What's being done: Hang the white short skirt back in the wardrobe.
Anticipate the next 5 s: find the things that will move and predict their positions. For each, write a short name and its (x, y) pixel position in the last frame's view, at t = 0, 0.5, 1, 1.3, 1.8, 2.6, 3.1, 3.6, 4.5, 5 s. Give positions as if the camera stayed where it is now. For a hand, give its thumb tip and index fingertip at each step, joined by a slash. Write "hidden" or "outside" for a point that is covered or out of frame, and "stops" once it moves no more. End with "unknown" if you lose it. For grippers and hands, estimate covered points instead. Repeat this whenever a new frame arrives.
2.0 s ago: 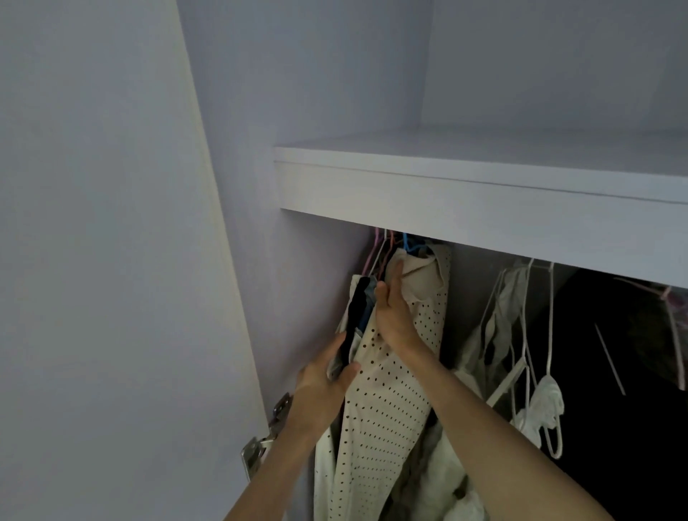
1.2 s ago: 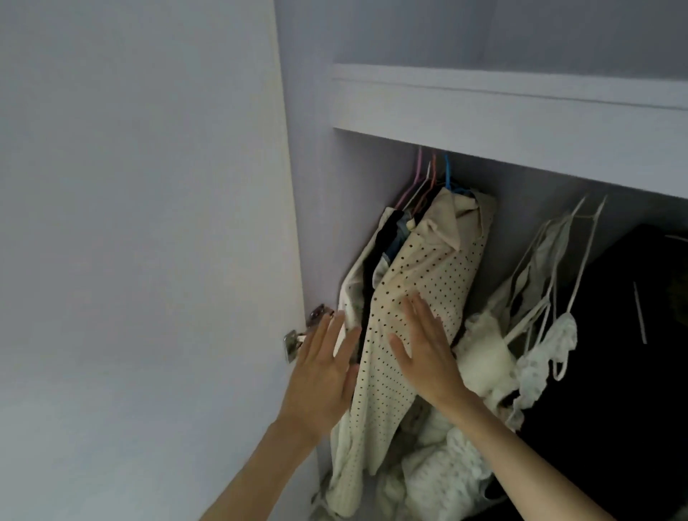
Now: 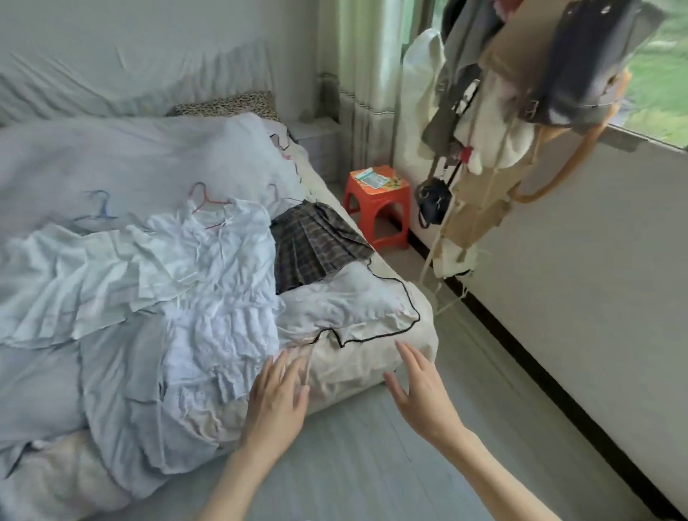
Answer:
white pleated short skirt: (91, 281) (91, 281) (91, 281) (91, 281) (91, 281) (80, 267) (123, 231) (214, 267) outside outside
left hand: (305, 382)/(298, 359) (146, 384)/(148, 381) (85, 319)/(87, 314) (85, 309)/(82, 306) (100, 311)/(98, 304) (79, 293)/(85, 289) (79, 187)/(86, 180) (209, 189)/(212, 204) (502, 435)/(488, 440) outside
right hand: (385, 367)/(396, 333) (211, 336)/(222, 309) (137, 291)/(149, 275) (139, 275)/(148, 265) (134, 236)/(144, 228) (121, 220)/(133, 227) (172, 202)/(176, 206) (277, 251)/(282, 269) outside outside

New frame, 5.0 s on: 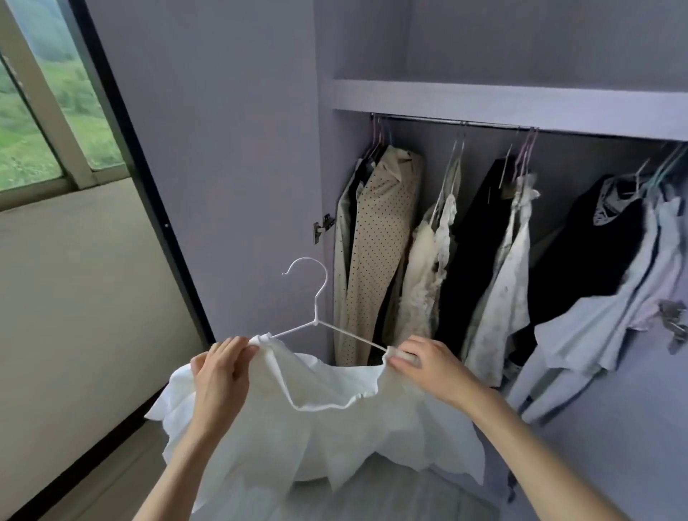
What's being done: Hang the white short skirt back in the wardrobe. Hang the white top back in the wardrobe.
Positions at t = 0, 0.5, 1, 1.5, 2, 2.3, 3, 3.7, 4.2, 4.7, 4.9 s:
white pleated short skirt: (317, 430) (396, 433) (413, 337) (414, 322) (417, 289) (414, 258) (419, 280) (422, 284) (423, 272) (423, 272) hidden
cream strappy lace dress: (425, 269) (425, 269) (425, 269) (425, 269) (425, 269) (425, 269) (448, 232) (451, 222) (452, 210) hidden hidden
left hand: (247, 348)/(252, 361) (323, 338)/(331, 326) (347, 265)/(353, 261) (360, 232)/(361, 219) (372, 199)/(368, 178) (370, 192)/(370, 172) (433, 199)/(429, 185) (444, 207)/(445, 188) (382, 242)/(377, 230) (234, 385)/(219, 367) (113, 504)/(97, 498)
right hand: (387, 356)/(399, 369) (452, 377)/(464, 397) (420, 271)/(424, 284) (433, 250)/(428, 250) (423, 197)/(426, 197) (430, 161)/(431, 163) (458, 179)/(448, 185) (454, 200)/(448, 199) (412, 230)/(416, 221) (271, 352)/(265, 324) (170, 434)/(152, 400)

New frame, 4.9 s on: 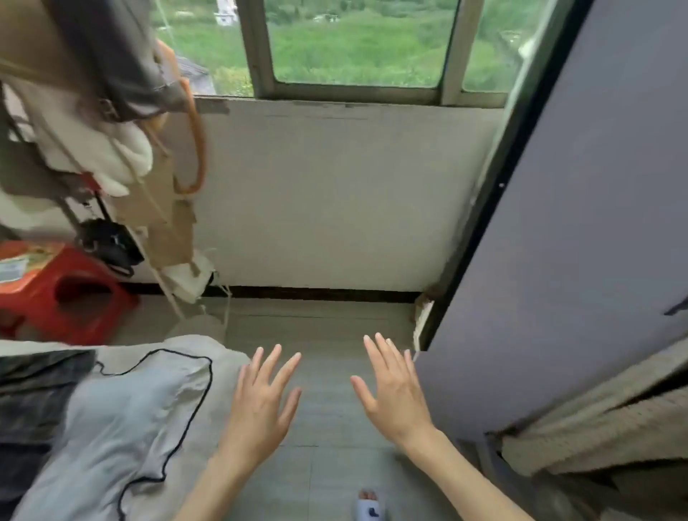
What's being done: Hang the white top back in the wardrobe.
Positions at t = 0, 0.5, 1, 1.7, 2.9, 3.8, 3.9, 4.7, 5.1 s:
white ruffled top on red hanger: hidden outside outside outside outside outside outside (382, 383) (507, 464)
left hand: (297, 376)/(296, 356) (82, 460)/(80, 458) outside outside outside outside outside (335, 206)/(344, 200) (515, 294)/(514, 316)
right hand: (355, 376)/(365, 328) (128, 408)/(141, 376) outside outside outside outside outside (625, 354)/(593, 360) outside

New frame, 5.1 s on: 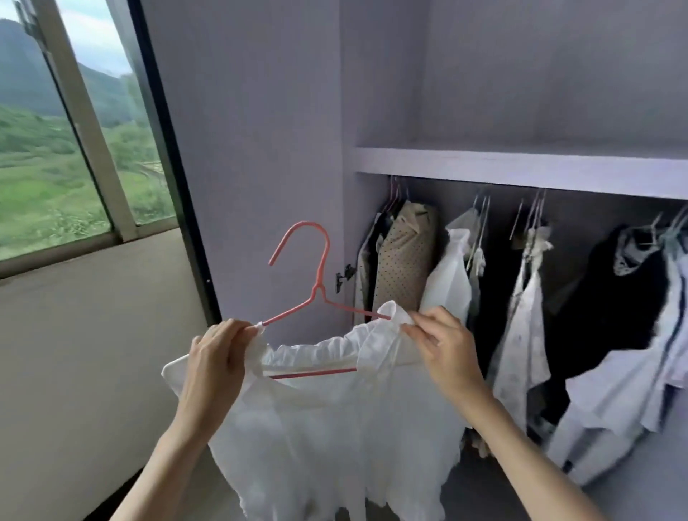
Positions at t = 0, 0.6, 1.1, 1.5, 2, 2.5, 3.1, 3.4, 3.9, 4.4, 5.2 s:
white pleated short skirt: (449, 279) (449, 279) (449, 279) (449, 279) (449, 279) (449, 279) (459, 294) (469, 295) (463, 292) (438, 294) (435, 300)
white ruffled top on red hanger: (333, 430) (407, 464) outside outside (568, 497) (487, 388) (480, 365) (498, 371) (539, 403) (506, 351) (465, 300)
left hand: (246, 331)/(255, 342) (367, 334)/(369, 346) (450, 393)/(458, 376) (450, 390)/(460, 389) (455, 360)/(463, 363) (443, 296)/(452, 293) (483, 273)/(499, 260) (498, 262)/(510, 251) (517, 272)/(504, 275) (457, 251)/(464, 232) (457, 251)/(456, 238)
right hand: (403, 322)/(402, 314) (522, 412)/(555, 439) (637, 507)/outside (665, 487)/outside (584, 426)/(610, 452) (527, 323)/(532, 336) (518, 304)/(520, 318) (527, 307)/(533, 319) (568, 336)/(580, 350) (523, 286)/(529, 299) (490, 230)/(484, 238)

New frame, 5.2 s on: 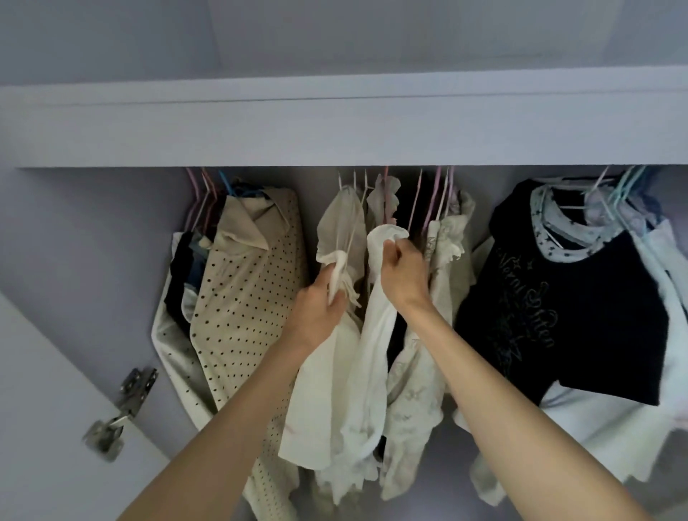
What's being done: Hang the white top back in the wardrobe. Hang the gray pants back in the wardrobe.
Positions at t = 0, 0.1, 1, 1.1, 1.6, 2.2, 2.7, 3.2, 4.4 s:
white ruffled top on red hanger: (371, 349) (370, 355) (396, 369) (395, 365) (371, 366) stops
bunch of black and white floral clothes: (425, 344) (425, 344) (438, 327) (442, 323) (439, 332) stops
left hand: (342, 287)/(335, 258) (345, 287)/(339, 258) (391, 276)/(382, 242) (383, 284)/(373, 245) (341, 353)/(333, 311) unknown
right hand: (390, 240)/(384, 257) (379, 244)/(378, 250) (455, 261)/(465, 209) (461, 262)/(471, 211) (403, 296)/(410, 261) outside unknown

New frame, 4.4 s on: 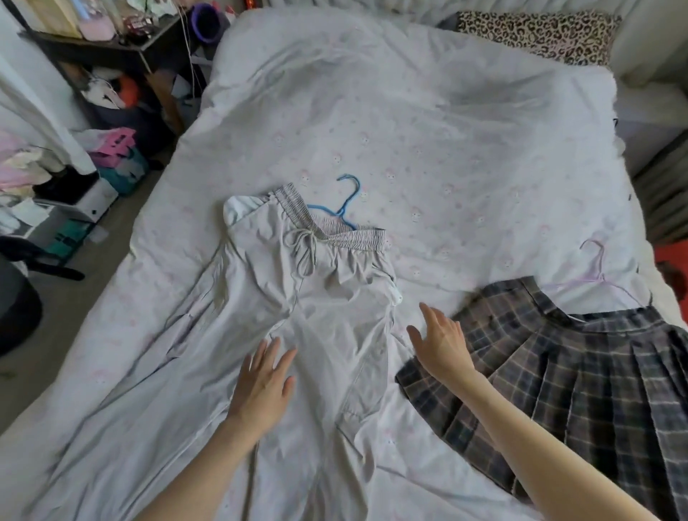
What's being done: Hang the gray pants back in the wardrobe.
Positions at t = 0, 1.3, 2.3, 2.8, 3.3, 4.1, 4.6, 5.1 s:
gray drawstring pants on blue hanger: (274, 349) (342, 331) hidden hidden hidden hidden hidden hidden
left hand: (286, 388)/(286, 369) (306, 280)/(303, 264) unknown
right hand: (410, 325)/(422, 302) (436, 285)/(452, 305) unknown

